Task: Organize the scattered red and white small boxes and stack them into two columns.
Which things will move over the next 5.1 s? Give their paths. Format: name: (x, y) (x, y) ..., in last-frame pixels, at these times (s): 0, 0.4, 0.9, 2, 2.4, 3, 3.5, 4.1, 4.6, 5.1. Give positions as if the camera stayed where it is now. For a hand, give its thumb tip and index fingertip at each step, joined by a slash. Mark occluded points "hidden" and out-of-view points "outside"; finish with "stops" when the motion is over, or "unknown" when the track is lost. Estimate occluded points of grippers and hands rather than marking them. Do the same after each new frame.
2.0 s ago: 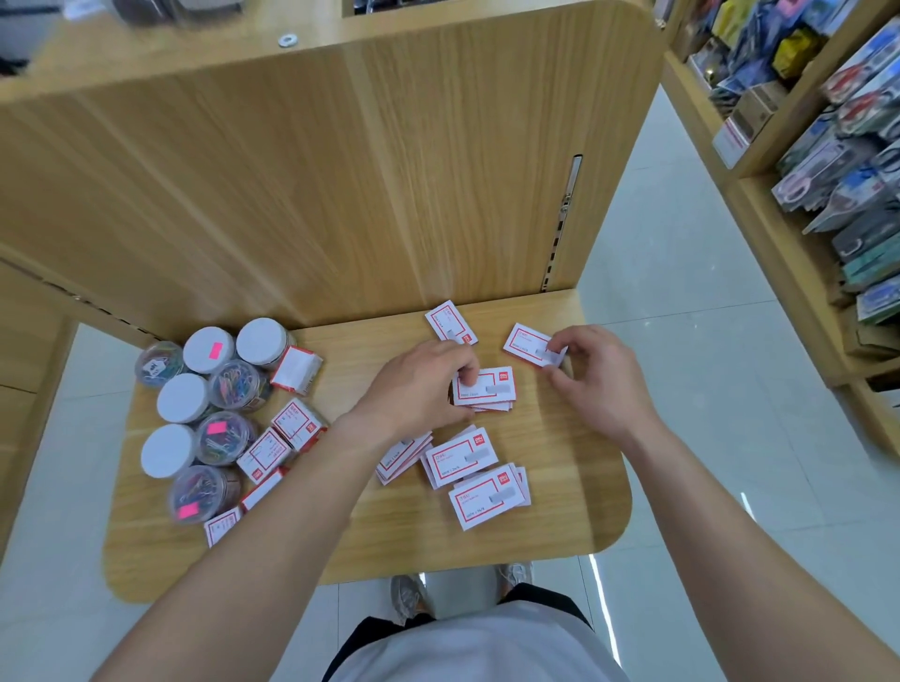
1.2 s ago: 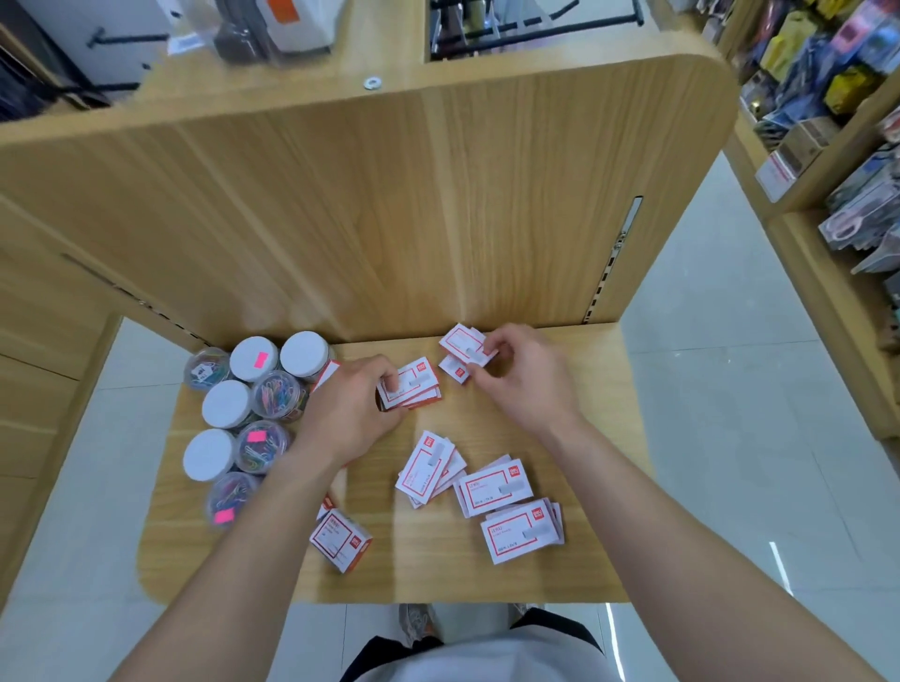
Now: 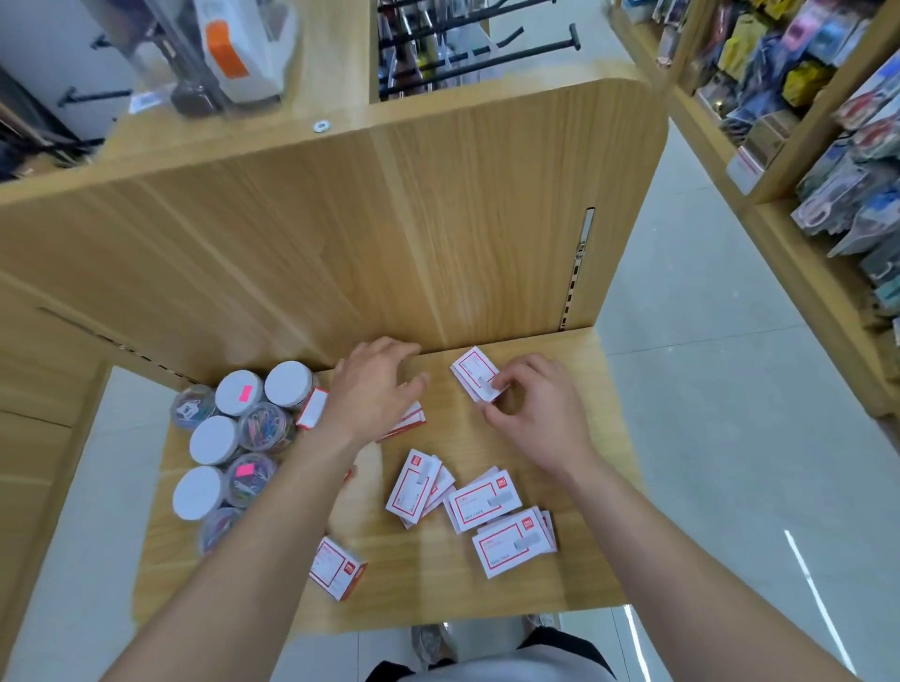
flat red and white box: (477, 373) (477, 381) (533, 395) (461, 471) (461, 471) (461, 471) (461, 471) (452, 415) stops
flat red and white box: (471, 382) (466, 399) (521, 418) (466, 498) hidden hidden hidden hidden hidden hidden
stack of flat red and white boxes: (406, 418) (406, 418) (406, 418) (406, 418) (406, 418) (414, 400) (452, 391) (444, 355) stops
stack of flat red and white boxes: (418, 487) (419, 481) (423, 442) (415, 447) (415, 447) (430, 433) (463, 424) (451, 384) (451, 380) (458, 378)
stack of flat red and white boxes: (482, 501) (482, 501) (482, 501) (492, 524) (473, 515) (472, 515) (467, 515) (459, 451) (465, 444) (465, 444)
stack of flat red and white boxes: (513, 541) (513, 541) (513, 541) (522, 562) (499, 553) (499, 552) (488, 555) (474, 490) stops
left hand: (424, 374)/(417, 349) (427, 507)/(408, 488) (416, 480)/(410, 456) (453, 554)/(417, 490) (398, 497)/(376, 462) (415, 446)/(397, 394) (445, 435)/(433, 378) (437, 468)/(419, 413) (424, 428)/(411, 404) (434, 372)/(438, 376)
right hand: (480, 406)/(497, 388) (489, 412)/(492, 392) (545, 427)/(545, 407) (553, 584)/(528, 548) (529, 578)/(486, 495) (520, 573)/(477, 490) (503, 579)/(474, 493) (482, 519)/(469, 435) (483, 467)/(496, 401) (470, 377)/(472, 357)

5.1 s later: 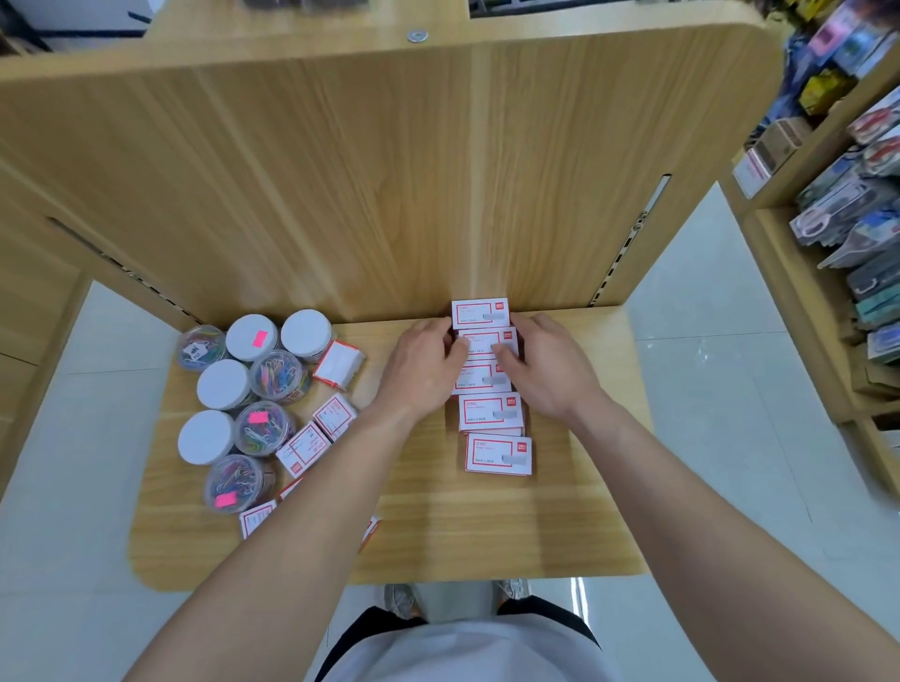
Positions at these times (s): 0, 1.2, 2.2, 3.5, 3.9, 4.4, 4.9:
left hand: (462, 335)/(463, 340) (456, 378)/(446, 391) (465, 427)/(451, 430) (475, 473)/(458, 461) (483, 464)/(452, 434) (475, 427)/(456, 411) (471, 439)/(454, 420)
right hand: (500, 343)/(500, 324) (505, 380)/(511, 394) (519, 421)/(528, 431) (517, 474)/(530, 454) (521, 475)/(533, 451) (514, 472)/(531, 444) (505, 472)/(535, 438)

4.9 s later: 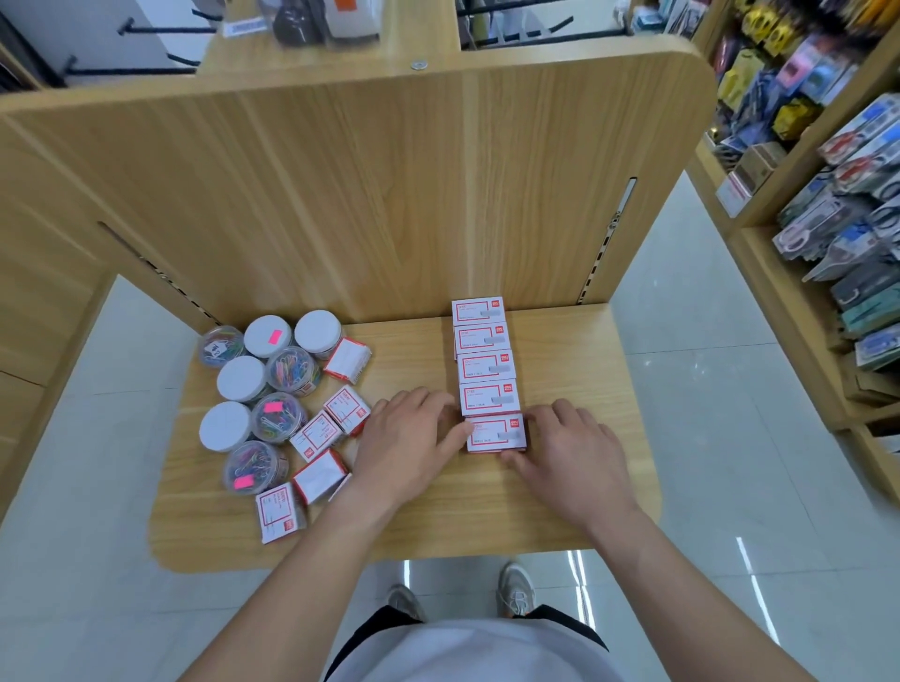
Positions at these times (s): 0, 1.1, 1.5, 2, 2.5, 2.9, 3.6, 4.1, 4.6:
small red and white box: (315, 436) (315, 436) (315, 436) (315, 436) (315, 436) (315, 436) (315, 436) (322, 459) (350, 490)
small red and white box: (319, 475) (319, 475) (319, 475) (319, 475) (340, 459) (346, 499) (339, 501) (383, 443) (396, 464)
small red and white box: (278, 512) (273, 520) (289, 545) (342, 515) (365, 430) (351, 406) stops
small red and white box: hidden (360, 501) (355, 505) (351, 523) (372, 451) (351, 426) stops
left hand: (470, 420)/(454, 406) (268, 550)/(274, 524) (304, 563)/(302, 511) (346, 537)/(337, 500) (338, 495)/(323, 472) (339, 540)/(326, 506) (289, 478)/(285, 456) (322, 493)/(317, 478) (341, 508)/(330, 482)
right hand: (503, 451)/(529, 422) (391, 526)/(396, 480) (395, 524)/(394, 481) (379, 551)/(376, 497) (393, 455)/(401, 419) (376, 521)/(362, 479) (355, 524)/(348, 481) (392, 468)/(390, 429) (408, 491)/(406, 455)

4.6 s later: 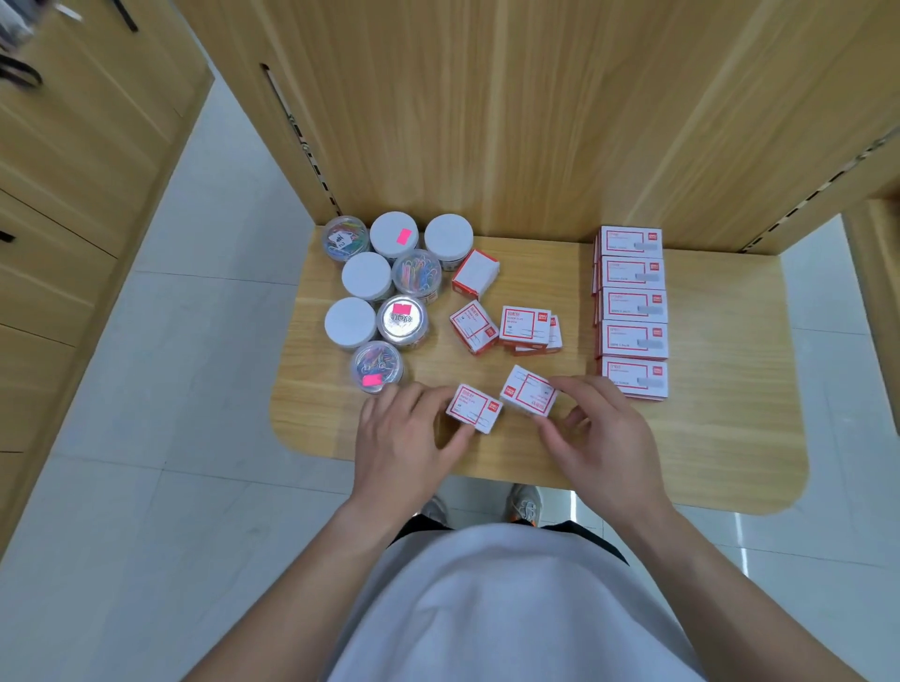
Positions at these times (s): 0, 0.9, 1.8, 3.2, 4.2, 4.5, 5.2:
small red and white box: (475, 273) (475, 273) (475, 273) (475, 290) (479, 383) (474, 376) (506, 411)
small red and white box: (474, 325) (474, 325) (474, 325) (510, 413) (544, 421) (545, 422) (502, 425)
small red and white box: (474, 408) (494, 404) (494, 409) (528, 352) stops
small red and white box: (529, 391) (527, 406) (506, 400) (533, 332) stops
left hand: (470, 424)/(453, 397) (501, 428)/(492, 374) (467, 372)/(456, 348) (466, 302)/(480, 273) (458, 362)/(463, 349) (473, 407)/(460, 369) (495, 433)/(480, 408)
right hand: (542, 420)/(546, 383) (550, 420)/(540, 384) (507, 429)/(508, 383) (518, 437)/(521, 413) (551, 448)/(558, 425) (549, 446)/(560, 423) (507, 438)/(522, 405)

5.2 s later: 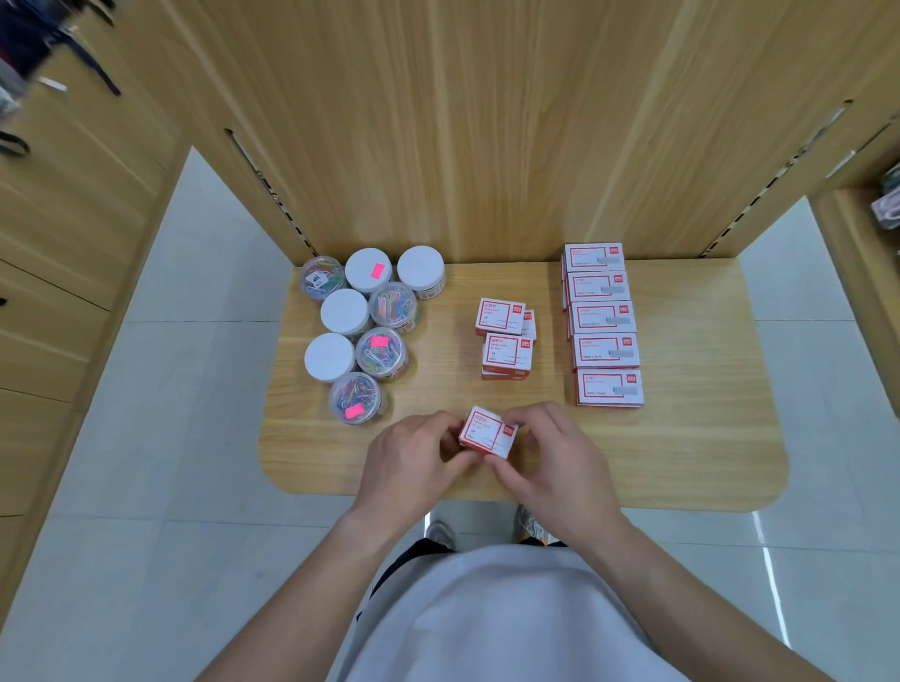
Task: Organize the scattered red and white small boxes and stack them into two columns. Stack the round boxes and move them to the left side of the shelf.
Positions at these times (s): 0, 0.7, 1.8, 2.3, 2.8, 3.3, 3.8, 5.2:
small red and white box: (488, 432) (510, 379) (505, 312) stops
small red and white box: (508, 353) (508, 341) (505, 280) stops
small red and white box: (501, 315) (501, 315) (499, 240) (501, 250) stops
round box with white lid: (329, 357) (329, 357) (329, 357) (331, 363) (333, 368) (325, 368) hidden (333, 304)
clear round box with pink sticker: (381, 352) (381, 352) (381, 352) (381, 352) (381, 352) (381, 352) (361, 339) (310, 254)
clear round box with pink sticker: (356, 398) (356, 398) (356, 398) (356, 398) (352, 404) (389, 410) (435, 349) (398, 296)
left hand: (480, 454)/(463, 430) (508, 402)/(474, 400) (500, 277)/(470, 280) (395, 275)/(393, 272) (324, 407)/(320, 376) (327, 390)/(322, 367) (376, 363)/(344, 338) (354, 338)/(317, 300)
right hand: (490, 459)/(502, 424) (526, 400)/(548, 358) (498, 331)/(521, 254) (484, 311)/(511, 262) (346, 424)/(362, 360) (372, 437)/(387, 384) (418, 370)/(439, 327) (428, 289)/(432, 269)

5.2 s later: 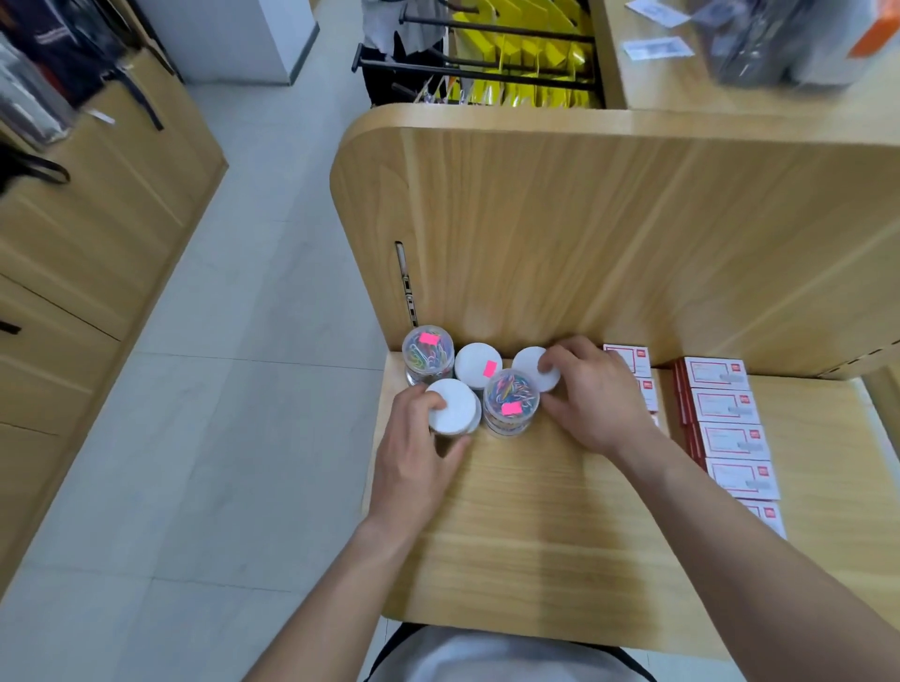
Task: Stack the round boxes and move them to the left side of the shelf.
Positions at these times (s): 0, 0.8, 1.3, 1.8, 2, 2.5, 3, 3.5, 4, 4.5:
small red and white box: (632, 431) (632, 431) (632, 431) (632, 431) (632, 431) (632, 431) (632, 431) (632, 431) (633, 430) (607, 428)
small red and white box: (645, 394) (645, 394) (645, 394) (645, 394) (645, 394) (645, 394) (645, 394) (645, 394) (632, 393) (607, 392)
small red and white box: (629, 359) (629, 359) (629, 359) (629, 359) (629, 359) (629, 359) (629, 359) (629, 359) (625, 359) (606, 358)
round box with white lid: (534, 368) (490, 340) (480, 352) stops
round box with white lid: (458, 418) (418, 438) (422, 433) (480, 431) (495, 426) (495, 426) (480, 422) stops
round box with white lid: (450, 405) (412, 427) (415, 422) (474, 418) (494, 410) (494, 410) (478, 406) stops
clear round box of paper clips: (508, 419) (508, 419) (499, 423) (538, 487) (499, 511) (458, 467) (421, 428) hidden hidden hidden
clear round box with pink sticker: (510, 397) (511, 400) (511, 403) (556, 481) (512, 505) (465, 493) (423, 404) stops
left hand: (465, 440)/(439, 403) (435, 459)/(401, 424) (434, 456)/(406, 422) (483, 455)/(466, 415) (470, 465)/(473, 414) (491, 530)/(453, 462) (449, 440)/(418, 390) (437, 442)/(401, 372) (448, 442)/(402, 371) (448, 441)/(407, 382)
right hand: (546, 393)/(549, 371) (477, 370)/(497, 343) (489, 430)/(513, 397) (536, 513)/(554, 466) (495, 538)/(506, 487) (524, 476)/(529, 419) (476, 446)/(504, 411) (502, 446)/(532, 397) (623, 460)/(651, 351) (587, 440)/(623, 343)

